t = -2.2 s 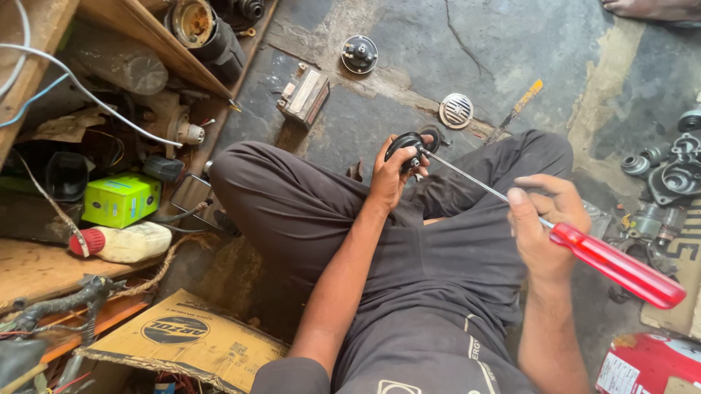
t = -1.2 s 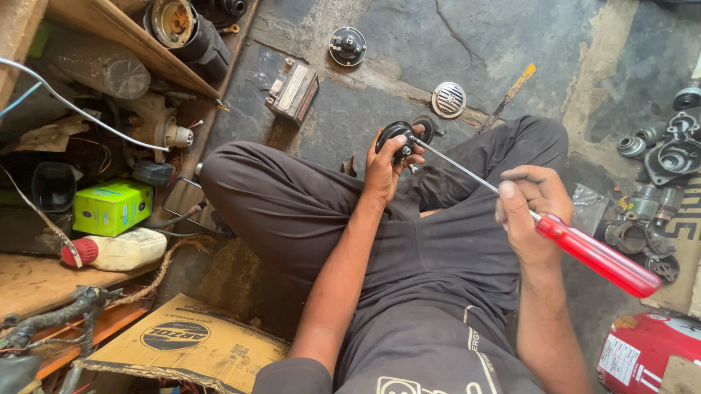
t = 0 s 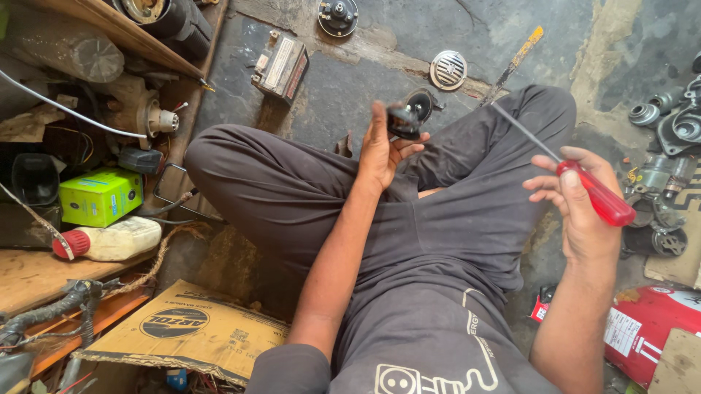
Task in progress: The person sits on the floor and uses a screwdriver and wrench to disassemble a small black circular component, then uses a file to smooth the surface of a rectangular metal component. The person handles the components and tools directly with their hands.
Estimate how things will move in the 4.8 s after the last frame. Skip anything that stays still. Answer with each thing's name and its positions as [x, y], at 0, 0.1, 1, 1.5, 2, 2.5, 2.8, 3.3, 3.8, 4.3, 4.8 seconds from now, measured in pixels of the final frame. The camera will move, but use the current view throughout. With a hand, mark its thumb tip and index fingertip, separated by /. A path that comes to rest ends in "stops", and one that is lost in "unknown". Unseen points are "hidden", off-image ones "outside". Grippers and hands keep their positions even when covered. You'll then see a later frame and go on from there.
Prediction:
red-handled screwdriver: [563, 165] [559, 168] [543, 163] [560, 165] [585, 201] [581, 206] [592, 198] [549, 114] [491, 42] [493, 65] [493, 65]
black round horn housing with orange interior: [403, 121] [408, 112] [422, 114] [406, 121] [389, 151] [384, 147] [395, 143] [398, 137] [362, 134] [367, 126] [357, 131]
small metal contact strip: hidden [414, 117] [420, 123] hidden hidden hidden hidden [395, 145] [366, 141] [371, 133] [363, 136]
left hand: [374, 109]/[402, 108] [397, 112]/[406, 109] [414, 128]/[415, 108] [387, 120]/[399, 105] [380, 123]/[396, 129] [366, 117]/[389, 119] [365, 110]/[395, 128] [386, 118]/[393, 123] [360, 128]/[351, 125] [352, 118]/[354, 110] [334, 120]/[350, 110]
right hand: [568, 172]/[567, 152] [569, 173]/[564, 154] [547, 177]/[550, 157] [587, 176]/[576, 168] [620, 212]/[608, 215] [619, 217]/[608, 217] [626, 212]/[614, 212] [511, 143]/[518, 133] [465, 87]/[458, 62] [403, 140]/[403, 143] [394, 143]/[394, 135]

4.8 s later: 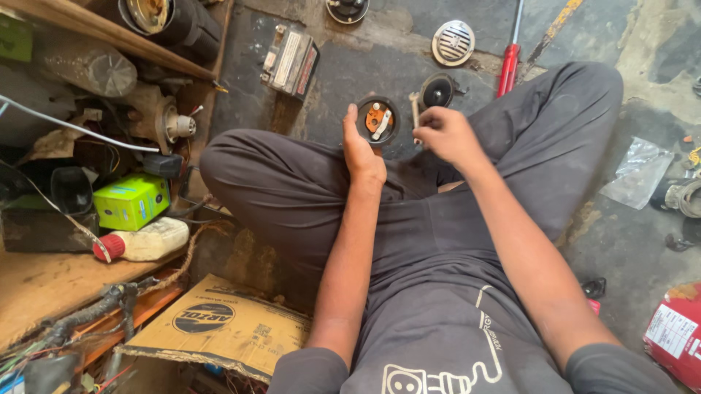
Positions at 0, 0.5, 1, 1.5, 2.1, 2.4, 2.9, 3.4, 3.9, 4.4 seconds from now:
black round horn housing with orange interior: [376, 119] [411, 134] [412, 137] [422, 139] [429, 140] [428, 141] [427, 141] [427, 143] [423, 145] [419, 147]
small silver wrench: [415, 116] [452, 128] [440, 140] [446, 162] [421, 162] [424, 162] [422, 162] [423, 158] [419, 158] [417, 158]
small metal contact strip: [382, 125] [414, 127] [413, 129] [421, 132] [431, 136] [431, 137] [430, 136] [430, 138] [425, 141] [421, 144]
left hand: [351, 110]/[368, 98] [378, 122]/[393, 103] [391, 114]/[407, 118] [406, 115]/[408, 115] [414, 115]/[419, 125] [415, 115]/[418, 123] [413, 117]/[419, 125] [413, 118]/[416, 126] [409, 119]/[421, 123] [411, 118]/[414, 126]
right hand: [414, 131]/[415, 121] [457, 134]/[452, 128] [444, 143]/[439, 136] [450, 156]/[438, 151] [427, 166]/[425, 155] [430, 166]/[427, 156] [428, 167]/[427, 158] [428, 165]/[426, 152] [423, 163]/[419, 151] [418, 163]/[413, 153]

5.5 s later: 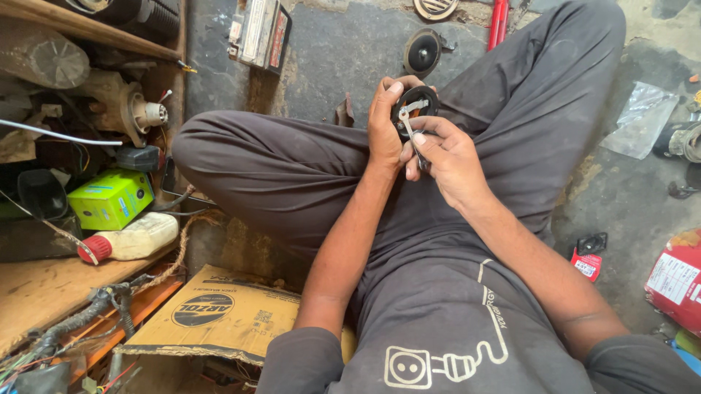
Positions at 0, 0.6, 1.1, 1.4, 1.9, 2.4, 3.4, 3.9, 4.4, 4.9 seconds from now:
black round horn housing with orange interior: [415, 111] [412, 113] [414, 115] [418, 116] [422, 119] [429, 119] [434, 116] [434, 114] [433, 110] [426, 115]
small silver wrench: [412, 136] [415, 132] [411, 128] [414, 127] [425, 127] [433, 127] [435, 123] [436, 121] [436, 112] [426, 107]
left hand: [393, 87]/[400, 94] [394, 80]/[410, 101] [391, 91]/[403, 104] [395, 85]/[408, 103] [414, 76]/[418, 103] [426, 82]/[429, 105] [420, 77]/[437, 99] [427, 76]/[436, 99] [418, 76]/[424, 95] [412, 81]/[423, 95]
right hand: [420, 137]/[410, 127] [421, 136]/[415, 125] [414, 126]/[407, 136] [415, 130]/[407, 134] [424, 128]/[420, 128] [433, 124]/[434, 131] [436, 119]/[438, 132] [438, 119]/[433, 129] [432, 114]/[428, 115] [434, 115]/[439, 110]

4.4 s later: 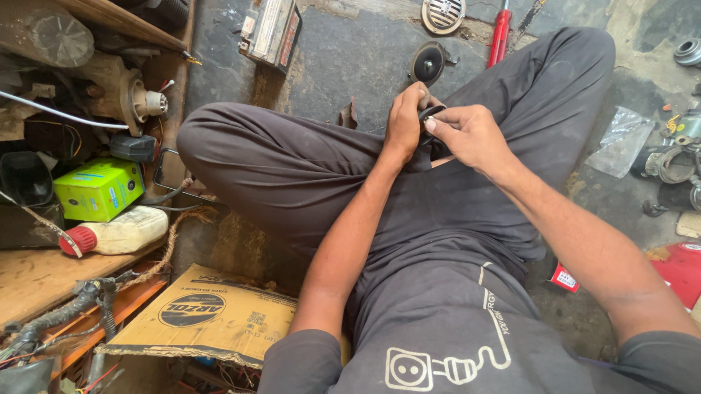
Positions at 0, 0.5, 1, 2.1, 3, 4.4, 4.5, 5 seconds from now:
black round horn housing with orange interior: [430, 120] [421, 126] [421, 123] [425, 122] [423, 122] [410, 118] [411, 118] [413, 113]
small silver wrench: [434, 123] [425, 117] [437, 115] [434, 115] [431, 116] [427, 110] stops
left hand: [418, 87]/[422, 106] [409, 92]/[419, 106] [405, 87]/[417, 98] [415, 83]/[422, 102] [410, 83]/[421, 96] [399, 81]/[407, 101] [397, 80]/[406, 97] [396, 74]/[406, 97]
right hand: [430, 124]/[426, 125] [432, 126]/[436, 120] [427, 114]/[432, 107] [433, 116]/[435, 119] [430, 122]/[433, 113] [417, 111]/[423, 110] [416, 113]/[422, 108] [414, 108]/[418, 99]

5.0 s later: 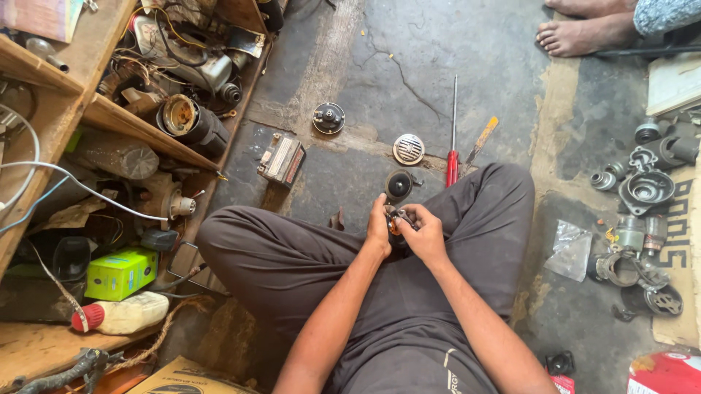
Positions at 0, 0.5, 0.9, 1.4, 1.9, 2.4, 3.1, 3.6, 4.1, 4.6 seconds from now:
black round horn housing with orange interior: [398, 222] [397, 222] [398, 228] [399, 229] [396, 228] [386, 215] [379, 216] [380, 217] [375, 217] [376, 212]
small silver wrench: [409, 219] [409, 217] [413, 222] [411, 220] [408, 218] [418, 177] [400, 188] [396, 214] [406, 204] [428, 196]
small metal contact strip: hidden hidden hidden hidden hidden [387, 209] [379, 209] [381, 210] [388, 196] [411, 183]
left hand: [382, 191]/[391, 209] [380, 192]/[393, 204] [379, 193]/[392, 208] [378, 192]/[391, 208] [378, 192]/[389, 207] [354, 194]/[372, 200] [348, 194]/[365, 198] [359, 189]/[372, 201] [348, 192]/[364, 199] [345, 193]/[372, 194]
right hand: [396, 216]/[399, 210] [397, 217]/[401, 212] [400, 221]/[399, 213] [398, 219]/[402, 215] [393, 217]/[396, 213] [404, 177]/[411, 178] [387, 189]/[391, 181] [383, 214]/[386, 205] [391, 202]/[397, 195] [414, 181]/[408, 181]

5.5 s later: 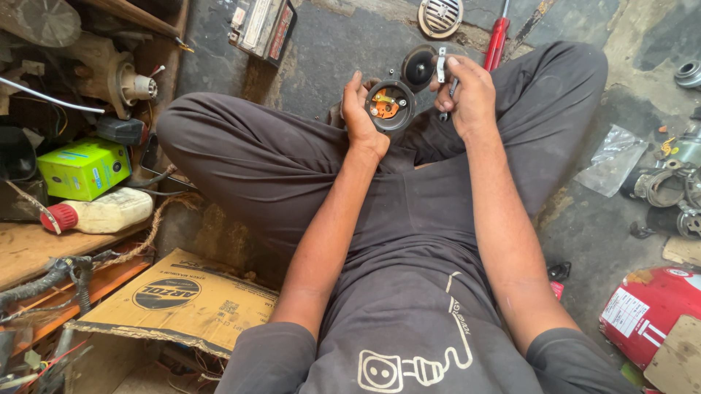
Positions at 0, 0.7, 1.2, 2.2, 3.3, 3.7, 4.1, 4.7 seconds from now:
black round horn housing with orange interior: [389, 105] [389, 108] [398, 111] [349, 86] [329, 85] stops
small silver wrench: [449, 96] [408, 112] [418, 109] [424, 60] [405, 93] [402, 105] hidden hidden
small rectangular battery: [263, 26] [263, 26] [263, 26] [263, 26] [263, 26] [263, 26] [268, 27] [373, 87]
brown piece of sandpaper: [334, 114] [334, 114] [334, 114] hidden [335, 110] [350, 108] [315, 114] [366, 64]
small metal contact strip: [441, 65] hidden hidden [391, 69] [391, 69] [391, 69] hidden hidden
left hand: [354, 75]/[375, 83] [362, 77]/[378, 89] [371, 79]/[383, 93] [360, 43]/[346, 44] [340, 113]/[319, 108] [355, 114]/[347, 110] [334, 107]/[325, 113] [369, 65]/[360, 61]
right hand: [455, 58]/[439, 63] [391, 113]/[394, 93] [400, 111]/[406, 105] [407, 59]/[411, 55] [400, 57]/[395, 51] [399, 32]/[396, 23] [279, 14]/outside [388, 93]/[409, 65]

